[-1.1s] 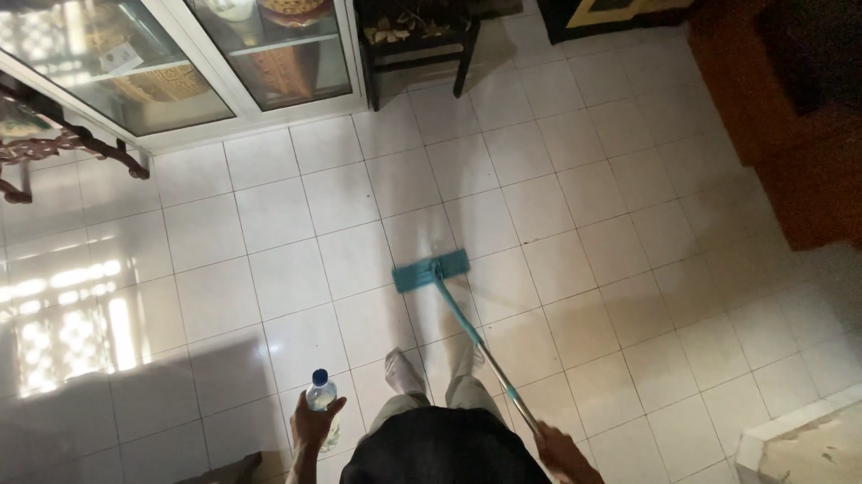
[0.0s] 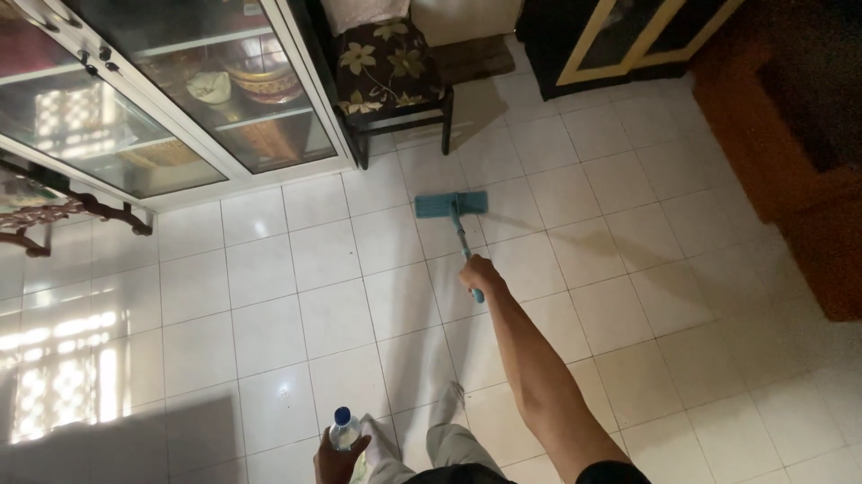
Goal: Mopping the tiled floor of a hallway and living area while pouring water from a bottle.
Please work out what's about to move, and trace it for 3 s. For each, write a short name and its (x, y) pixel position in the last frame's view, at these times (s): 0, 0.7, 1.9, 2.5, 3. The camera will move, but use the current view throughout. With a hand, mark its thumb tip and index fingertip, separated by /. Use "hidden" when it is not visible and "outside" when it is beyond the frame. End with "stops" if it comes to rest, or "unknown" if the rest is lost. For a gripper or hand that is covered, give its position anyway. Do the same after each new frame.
teal flat mop: (453, 204) (421, 281) (388, 404) outside outside
clear plastic bottle with blue cap: (346, 438) (327, 472) outside outside outside
left hand: (368, 437)/(343, 433) (348, 473)/(328, 462) outside outside outside
right hand: (467, 273)/(469, 273) (450, 377)/(454, 369) outside outside outside

